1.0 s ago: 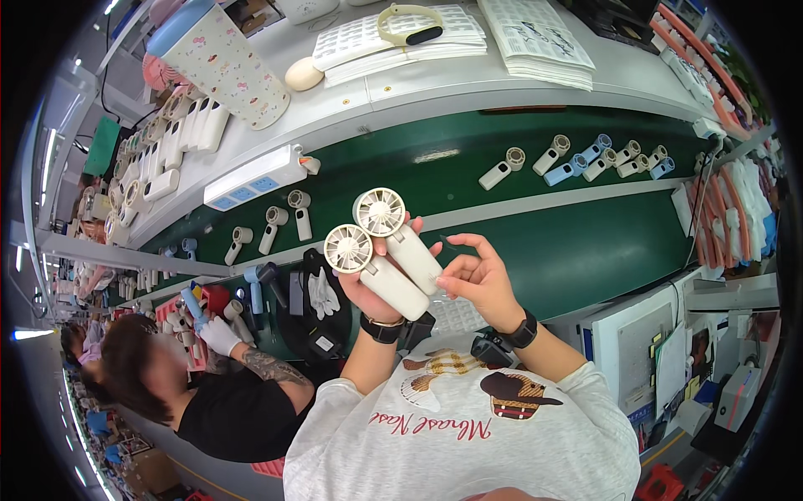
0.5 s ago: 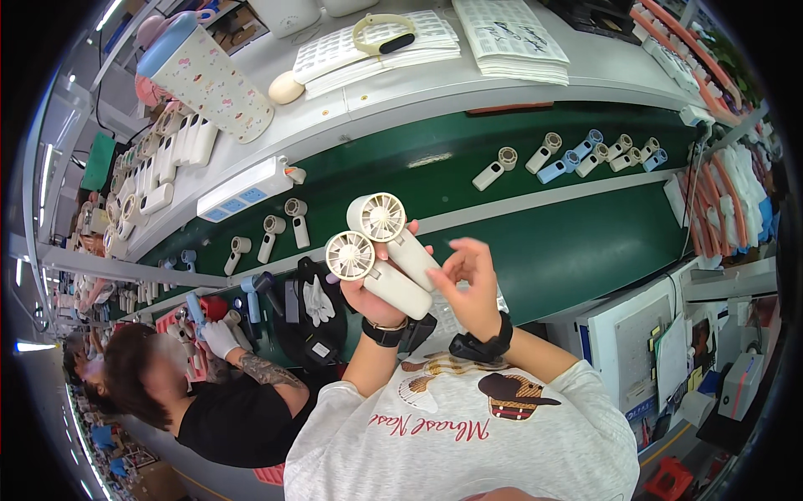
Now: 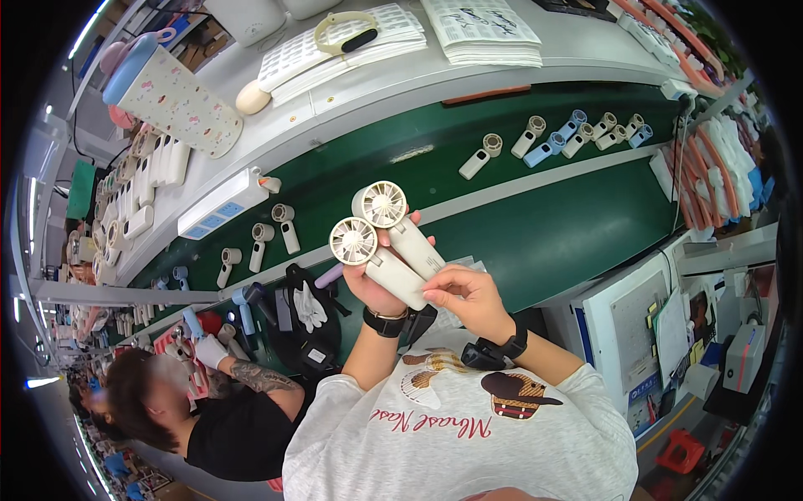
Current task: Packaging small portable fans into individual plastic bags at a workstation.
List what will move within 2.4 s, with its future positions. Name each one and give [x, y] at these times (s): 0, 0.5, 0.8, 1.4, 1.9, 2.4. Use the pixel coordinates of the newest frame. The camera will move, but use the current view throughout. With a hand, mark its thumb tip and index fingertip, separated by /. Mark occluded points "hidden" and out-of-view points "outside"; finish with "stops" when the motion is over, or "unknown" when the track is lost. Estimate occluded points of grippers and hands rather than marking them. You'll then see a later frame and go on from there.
pair of white handheld fans: [386, 244] [417, 233] [420, 207] [417, 175] [422, 178] [422, 178]
clear plastic sheet: hidden hidden [442, 275] [442, 275] [453, 272] [440, 292]
left hand: [356, 257]/[386, 243] [374, 251]/[407, 238] [409, 220]/[421, 204] [418, 195]/[412, 176] [434, 284]/[430, 269] [440, 306]/[433, 302]
right hand: [429, 295]/[425, 288] [440, 285]/[447, 280] [497, 334]/[506, 331] [654, 452]/[662, 454] [617, 436]/[617, 448] [470, 301]/[468, 294]

